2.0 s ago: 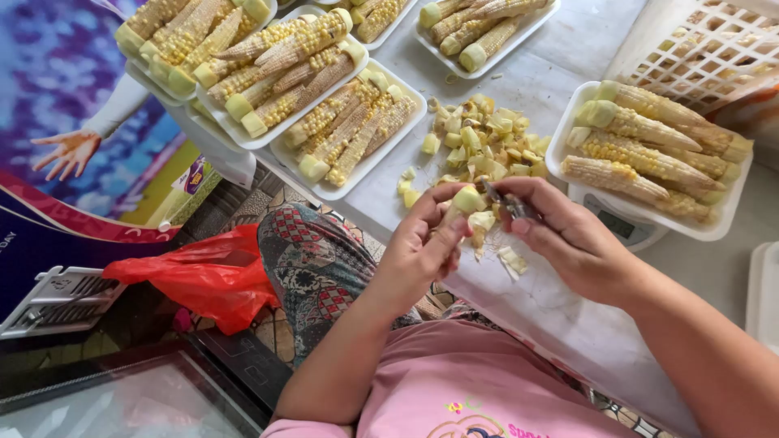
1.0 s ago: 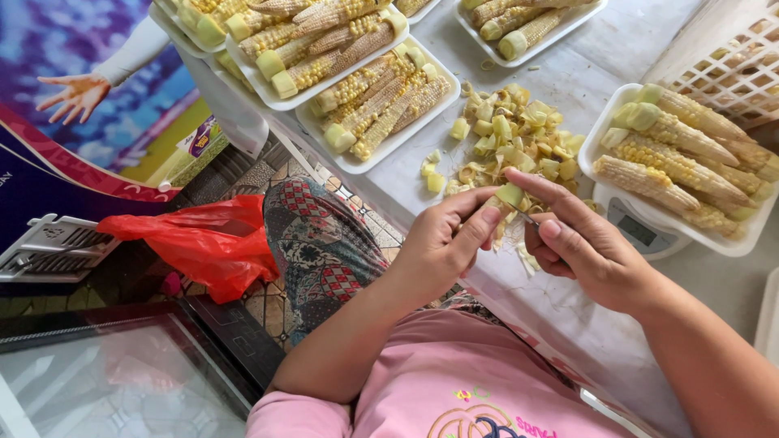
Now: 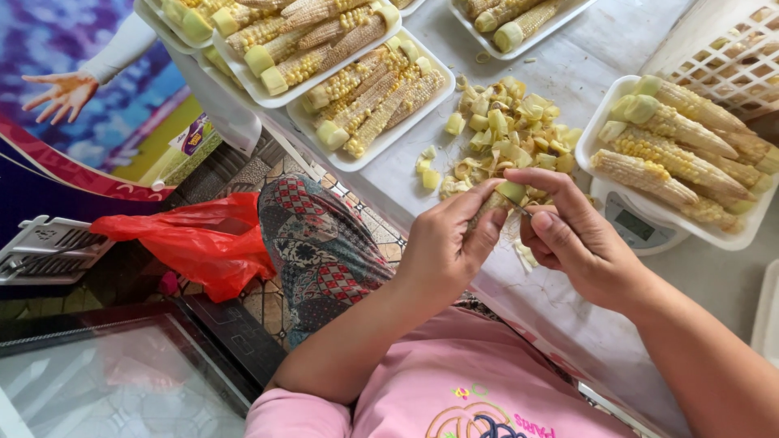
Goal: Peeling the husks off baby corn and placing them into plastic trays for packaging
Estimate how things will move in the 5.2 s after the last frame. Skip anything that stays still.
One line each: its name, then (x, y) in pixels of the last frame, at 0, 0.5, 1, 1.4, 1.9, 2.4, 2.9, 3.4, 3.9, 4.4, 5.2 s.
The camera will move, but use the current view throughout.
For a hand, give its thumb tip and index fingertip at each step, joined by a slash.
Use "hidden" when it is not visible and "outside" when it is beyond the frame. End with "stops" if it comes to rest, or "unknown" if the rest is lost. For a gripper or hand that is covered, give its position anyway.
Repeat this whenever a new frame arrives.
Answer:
small knife with clear and green handle: (526, 213) (524, 213) (528, 213) (527, 210) (527, 210) (533, 209) (530, 208) hidden hidden hidden (544, 242)
left hand: (497, 214)/(502, 181) (496, 218)/(497, 180) (498, 205)/(513, 213) (500, 205)/(509, 220) (503, 207)/(506, 226) (514, 207)/(508, 238) (513, 211)/(514, 231) (524, 210)/(526, 227) (518, 207)/(528, 198) (512, 219)/(515, 193) (519, 224)/(522, 187)
right hand: (542, 216)/(509, 180) (539, 216)/(508, 182) (544, 214)/(507, 180) (543, 212)/(508, 177) (540, 210)/(506, 184) (546, 209)/(512, 186) (544, 209)/(508, 184) (544, 210)/(507, 190) (531, 208)/(501, 191) (532, 215)/(493, 202) (534, 218)/(494, 207)

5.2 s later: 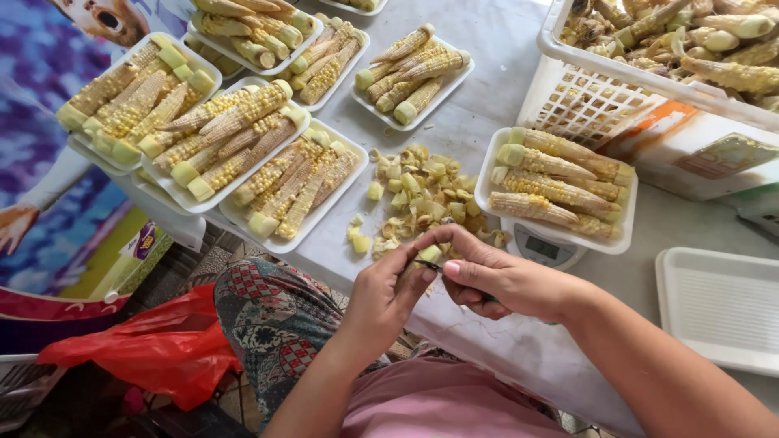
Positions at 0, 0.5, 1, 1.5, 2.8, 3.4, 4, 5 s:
baby corn cob with pale green stem: (416, 268) (417, 263) (420, 247) (427, 245) (426, 254) (417, 248) stops
small knife with clear and green handle: (463, 280) (467, 278) (492, 269) (493, 268) (491, 266) hidden hidden (486, 274)
left hand: (432, 271)/(436, 235) (443, 263)/(447, 224) (439, 254)/(420, 207) (437, 259)/(424, 206) (416, 250)/(437, 243) (414, 250)/(430, 237) (418, 251)/(431, 231) (422, 250)/(434, 233)
right hand: (446, 262)/(418, 257) (450, 259)/(420, 241) (445, 240)/(440, 235) (451, 243)/(449, 235) (463, 240)/(439, 212) (452, 247)/(418, 213) (452, 246)/(420, 221) (459, 242)/(423, 219)

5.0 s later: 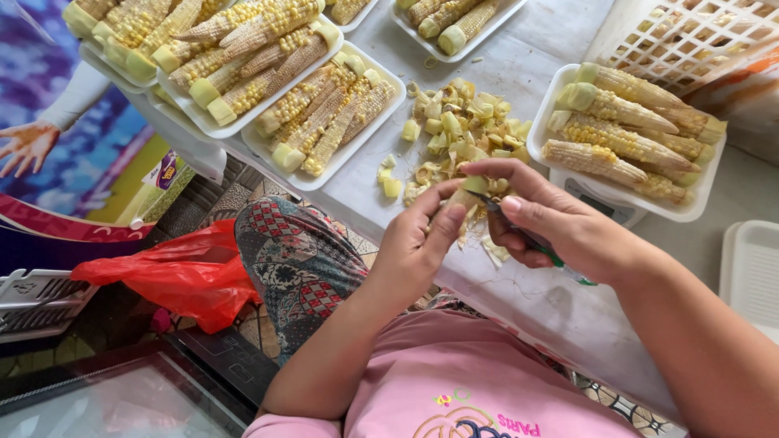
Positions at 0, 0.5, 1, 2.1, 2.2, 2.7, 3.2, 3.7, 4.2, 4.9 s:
small knife with clear and green handle: (533, 240) (531, 241) hidden (489, 206) (490, 205) (488, 205) (490, 201) (491, 203) (535, 234) (531, 200)
left hand: (461, 207)/(474, 189) (455, 208)/(462, 185) (459, 216)/(457, 183) (454, 218)/(450, 175) (456, 217)/(450, 175) (458, 219)/(456, 182) (464, 211)/(485, 197) (468, 216)/(488, 206) (464, 209)/(452, 172) (445, 201)/(456, 185)
right hand: (507, 202)/(464, 172) (513, 201)/(468, 161) (501, 204)/(462, 166) (498, 203)/(464, 174) (498, 201)/(464, 173) (497, 200)/(465, 182) (503, 200)/(468, 186) (500, 200)/(471, 192) (503, 193)/(487, 182) (490, 199)/(484, 176)

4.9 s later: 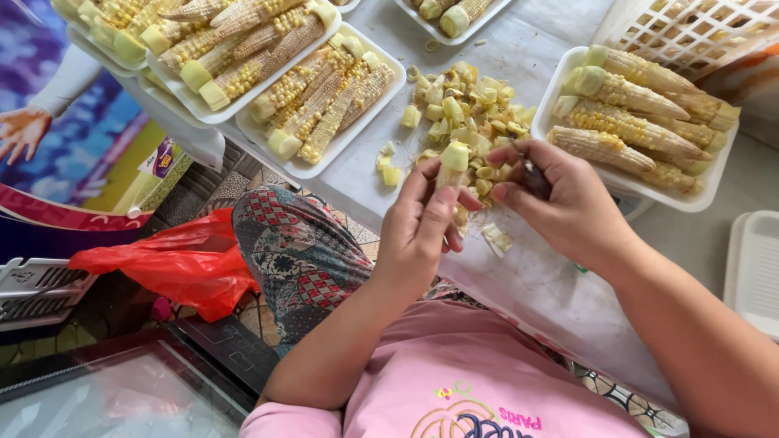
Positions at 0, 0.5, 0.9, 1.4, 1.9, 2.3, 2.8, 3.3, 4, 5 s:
baby corn cob with pale green stem: (450, 183) (453, 203) (468, 219) (465, 216) (472, 207) (444, 195) (450, 203) (434, 198) (553, 133) (664, 76)
small knife with clear and green handle: (538, 189) (504, 215) stops
left hand: (450, 189)/(461, 172) (445, 194)/(486, 188) (463, 207)/(506, 211) (459, 204)/(489, 193) (480, 212)/(484, 195) (446, 186)/(450, 173) (470, 224)/(452, 183) (433, 217)/(440, 174) (432, 200)/(442, 213) (434, 177)/(431, 175)
right hand: (495, 187)/(490, 164) (514, 169)/(514, 161) (528, 159)/(529, 172) (522, 158)/(513, 190) (492, 200)/(496, 215) (491, 190)/(487, 193) (473, 224)/(468, 229) (489, 209)/(448, 182) (569, 168)/(570, 129) (697, 65)/(707, 27)

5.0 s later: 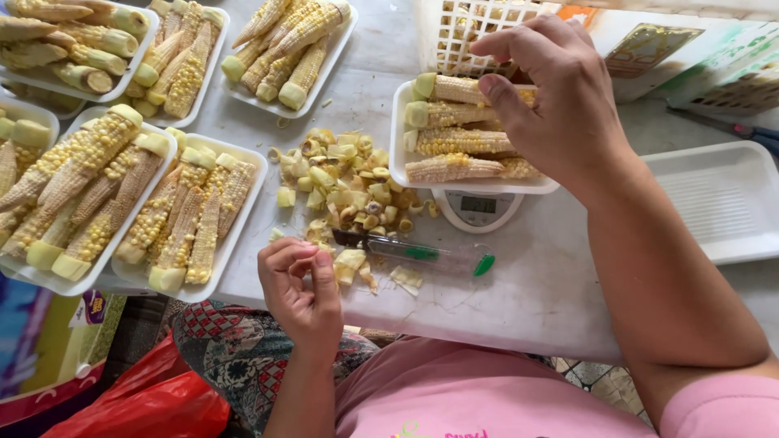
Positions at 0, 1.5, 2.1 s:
left hand: (319, 253)/(314, 254) (320, 253)/(316, 253) (350, 254)/(342, 248)
right hand: (489, 80)/(478, 50) (457, 131)/(458, 134) (387, 210)/(373, 202)

